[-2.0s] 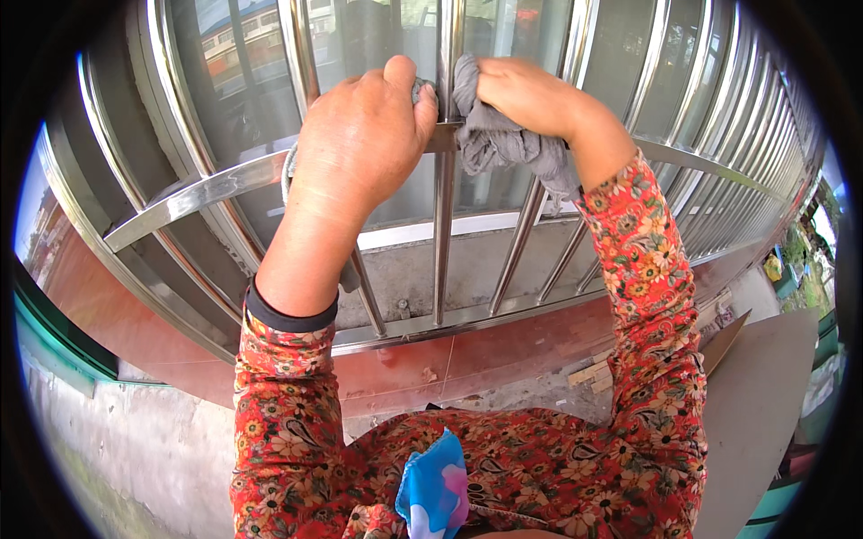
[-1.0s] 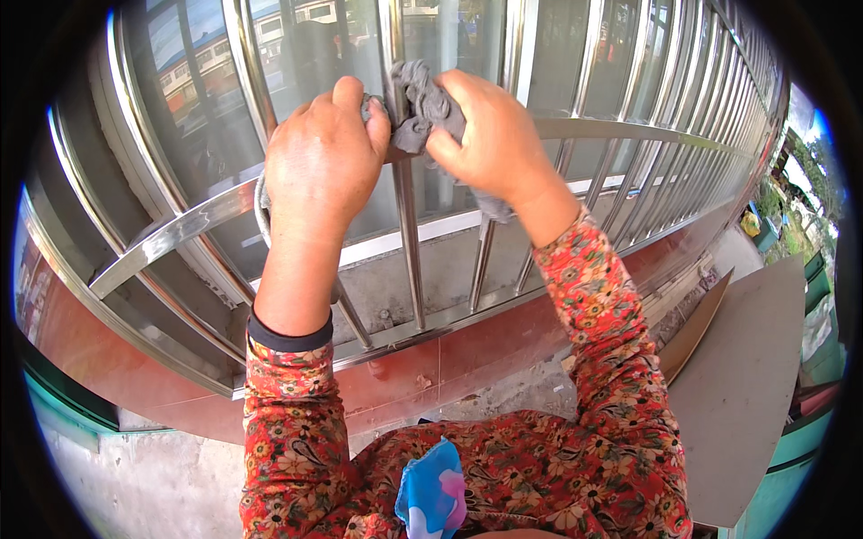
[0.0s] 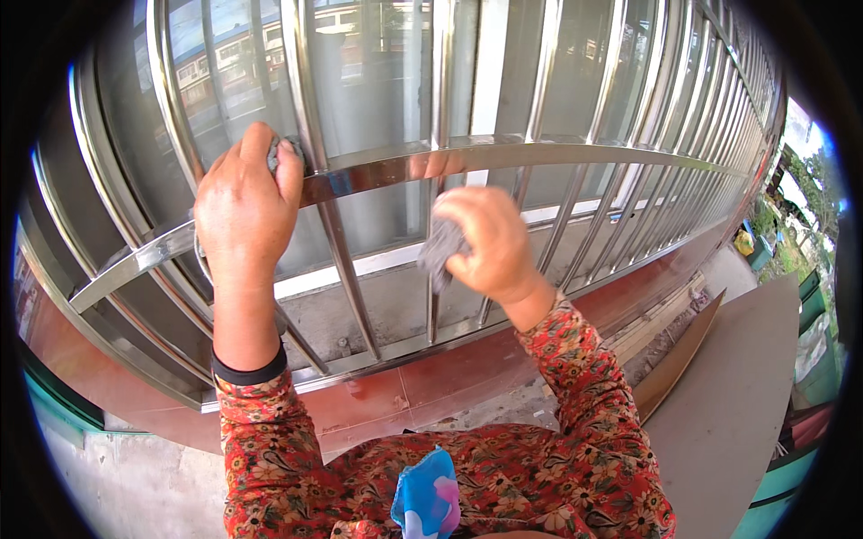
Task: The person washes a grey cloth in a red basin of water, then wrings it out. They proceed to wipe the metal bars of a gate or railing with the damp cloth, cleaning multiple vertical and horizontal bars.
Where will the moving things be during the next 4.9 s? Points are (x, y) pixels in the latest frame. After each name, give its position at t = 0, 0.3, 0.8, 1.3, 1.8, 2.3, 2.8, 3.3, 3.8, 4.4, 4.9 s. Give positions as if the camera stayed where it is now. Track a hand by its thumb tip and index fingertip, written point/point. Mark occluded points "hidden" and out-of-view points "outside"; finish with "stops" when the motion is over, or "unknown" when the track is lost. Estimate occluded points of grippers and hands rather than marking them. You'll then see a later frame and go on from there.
dark grey cloth: (444, 245) (502, 134) (469, 164) (557, 217) (531, 150) (554, 171) (594, 188) (580, 211) (562, 214) (558, 214) (544, 229)
light grey-green cloth: (280, 154) (276, 155) (265, 156) (267, 161) (466, 253) (444, 258) (442, 263) (442, 265) (451, 257) (398, 176) (388, 166)
left hand: (282, 144)/(265, 155) (278, 144)/(261, 152) (269, 143)/(253, 152) (268, 148)/(257, 150) (508, 110)/(486, 107) (491, 113)/(467, 112) (496, 114)/(470, 115) (496, 111)/(473, 112) (490, 114)/(469, 110) (496, 125)/(482, 118) (507, 110)/(487, 114)
right hand: (464, 226)/(450, 194) (515, 131)/(509, 90) (462, 120)/(462, 120) (554, 190)/(571, 159) (534, 121)/(525, 111) (557, 148)/(558, 124) (596, 149)/(601, 130) (593, 186)/(599, 169) (564, 199)/(582, 169) (568, 189)/(562, 158) (539, 204)/(562, 197)

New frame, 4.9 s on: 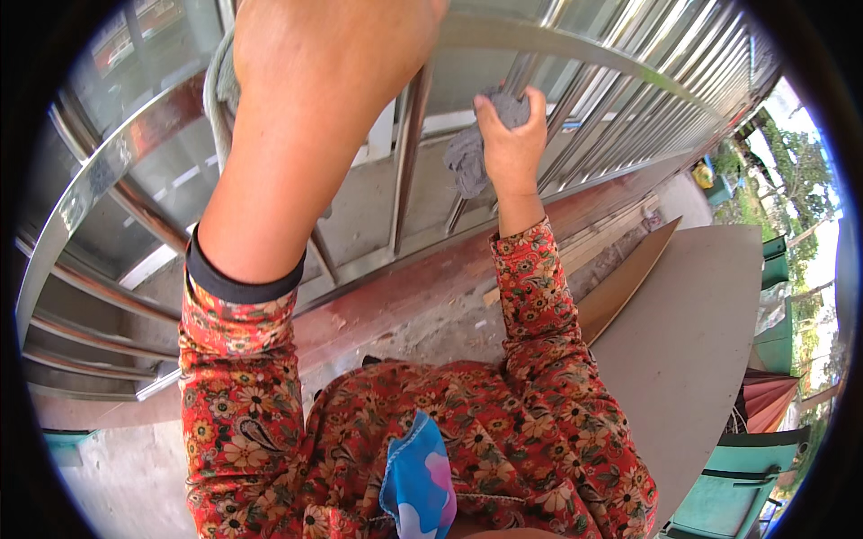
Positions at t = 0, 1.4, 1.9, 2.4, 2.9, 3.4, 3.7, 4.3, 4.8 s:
dark grey cloth: (479, 141) (494, 133) (498, 221) (518, 171) (473, 210) (475, 228) (469, 216) (516, 207) (553, 201)
light grey-green cloth: (220, 94) (287, 108) (400, 58) (557, 133) (532, 125) (544, 130) (551, 133) (501, 205) (500, 225)
left hand: outside (439, 19)/(408, 6) (468, 29)/(415, 1) (571, 136)/(554, 116) (498, 56)/(507, 53) (534, 78)/(538, 63) (576, 91)/(545, 55) (508, 180)/(487, 168) (491, 202)/(471, 194)
right hand: (473, 111)/(506, 103) (487, 107)/(520, 97) (504, 197)/(527, 182) (506, 144)/(527, 122) (459, 218)/(467, 199) (467, 212)/(478, 187) (461, 214)/(470, 188) (481, 222)/(490, 193) (548, 204)/(562, 184)

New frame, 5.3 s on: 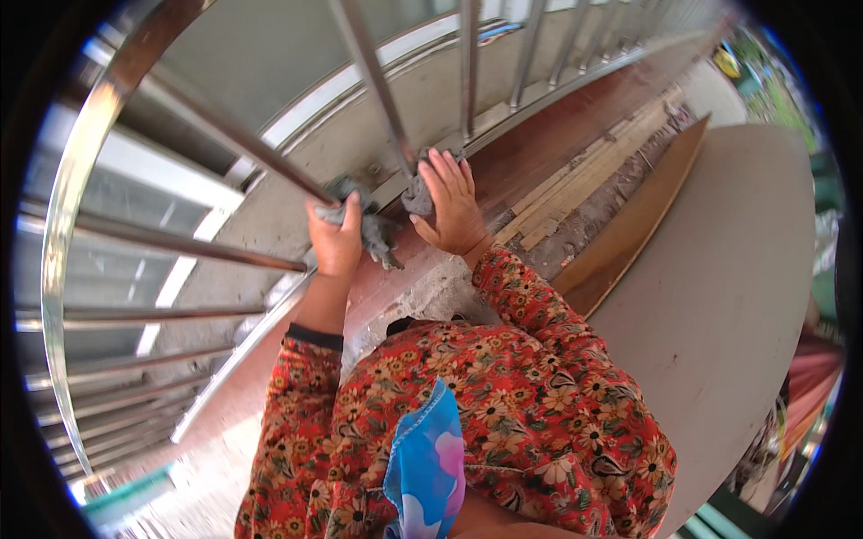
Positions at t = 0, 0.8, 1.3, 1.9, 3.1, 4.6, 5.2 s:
dark grey cloth: (422, 193) (483, 142) (509, 124) (556, 94) (583, 48) (604, 60) (609, 73)
light grey-green cloth: (357, 216) (363, 219) (339, 248) (501, 140) (506, 135) (572, 89) (573, 90)
left hand: (355, 193)/(332, 194) (353, 193)/(330, 180) (336, 242)/(319, 230) (487, 141)/(502, 116) (502, 141)/(510, 117) (563, 99)/(573, 75) (566, 99)/(576, 74)
right hand: (420, 210)/(426, 163) (488, 144)/(517, 122) (514, 131)/(526, 102) (561, 95)/(574, 81) (574, 48)/(596, 39) (608, 65)/(603, 47) (607, 77)/(608, 58)

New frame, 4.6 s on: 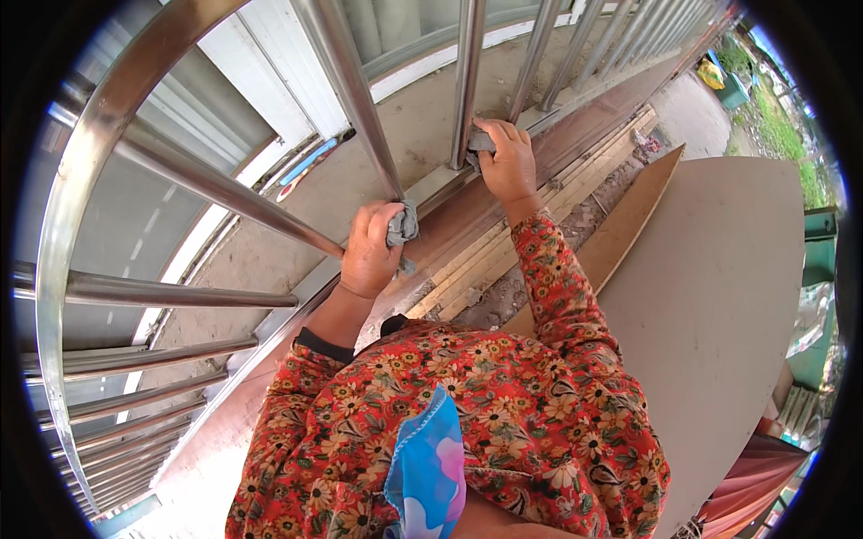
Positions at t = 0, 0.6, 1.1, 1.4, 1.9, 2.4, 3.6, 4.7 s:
dark grey cloth: (479, 146) (482, 169) (473, 190) (427, 202) (423, 190) (424, 189) (438, 200) (455, 184)
light grey-green cloth: (402, 226) (401, 229) (402, 229) (401, 228) (400, 226) (374, 198) (385, 235) (422, 232)
left hand: (393, 240)/(399, 207) (395, 240)/(400, 207) (397, 238)/(400, 207) (396, 239)/(401, 208) (396, 237)/(398, 208) (370, 194)/(359, 168) (376, 236)/(375, 210) (404, 229)/(431, 209)
right hand: (485, 152)/(478, 124) (479, 175)/(481, 144) (482, 199)/(485, 168) (442, 186)/(428, 156) (431, 195)/(420, 167) (434, 196)/(428, 164) (448, 195)/(451, 163) (459, 194)/(476, 172)

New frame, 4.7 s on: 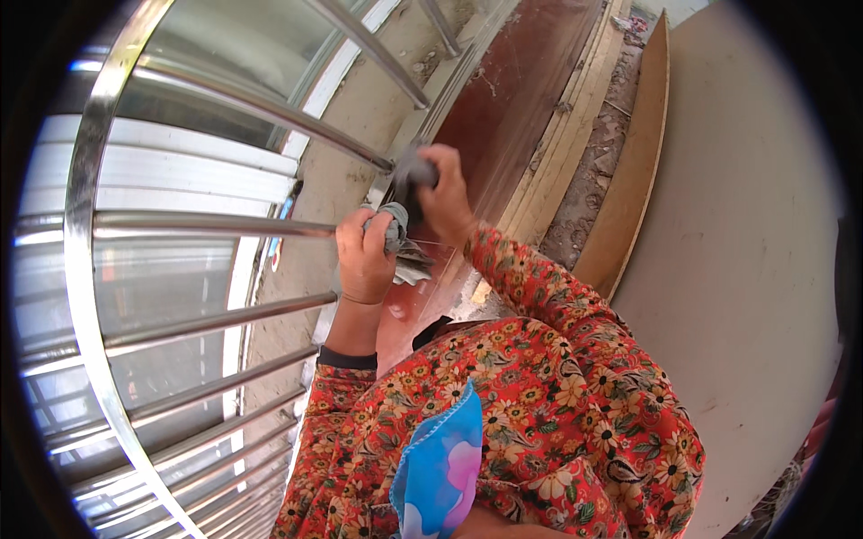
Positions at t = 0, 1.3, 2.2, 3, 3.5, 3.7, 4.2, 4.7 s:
dark grey cloth: (414, 172) (481, 95) (488, 117) (409, 230) (372, 281) (374, 286) (377, 281) (389, 224)
light grey-green cloth: (396, 236) (415, 225) (414, 226) (399, 281) (372, 334) (360, 351) (359, 339) (355, 310)
left hand: (383, 240)/(389, 213) (401, 226)/(408, 200) (398, 230)/(408, 203) (392, 281)/(401, 269) (368, 331)/(371, 325) (353, 343)/(355, 337) (357, 335)/(342, 337) (352, 312)/(340, 309)
right hand: (425, 178)/(425, 151) (484, 91)/(499, 85) (491, 113)/(504, 104) (406, 238)/(413, 215) (375, 293)/(377, 275) (382, 274)/(371, 265) (386, 277)/(372, 264) (396, 217)/(380, 195)

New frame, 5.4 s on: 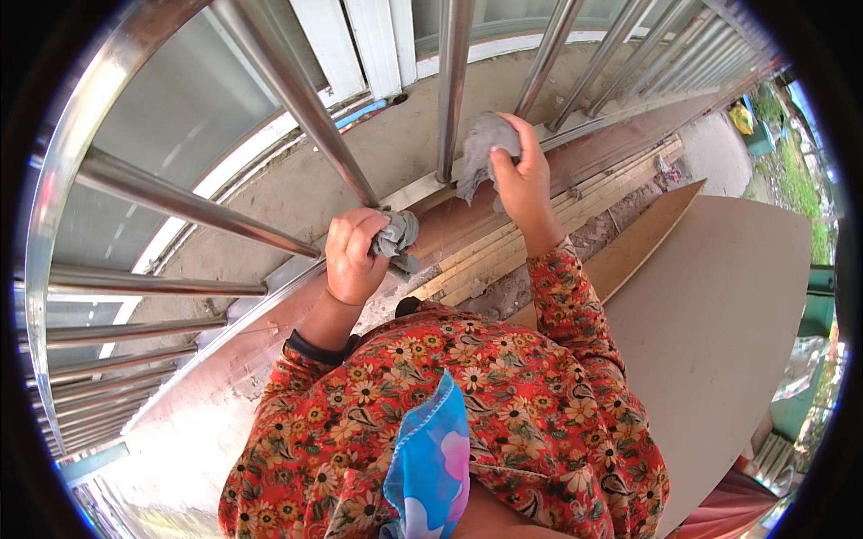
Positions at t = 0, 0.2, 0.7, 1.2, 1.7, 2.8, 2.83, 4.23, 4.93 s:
dark grey cloth: (487, 148) (469, 139) (480, 172) (546, 69) (519, 116) (518, 46) (511, 61) outside outside
light grey-green cloth: (395, 237) (412, 219) (437, 167) (430, 79) (432, 131) (417, 96) (419, 105) (408, 111) (424, 122)
left hand: (381, 238)/(384, 217) (401, 218)/(396, 199) (417, 151)/(398, 124) (413, 67)/(385, 48) (471, 114)/(409, 64) (434, 61)/(398, 51) (432, 77)/(399, 66) (404, 87)/(372, 74) (428, 100)/(403, 85)
right hand: (497, 147)/(498, 119) (472, 144)/(477, 106) (466, 187)/(478, 146) (527, 65)/(565, 51) (502, 117)/(531, 95) (498, 49)/(518, 23) (493, 65)/(512, 38) outside unknown

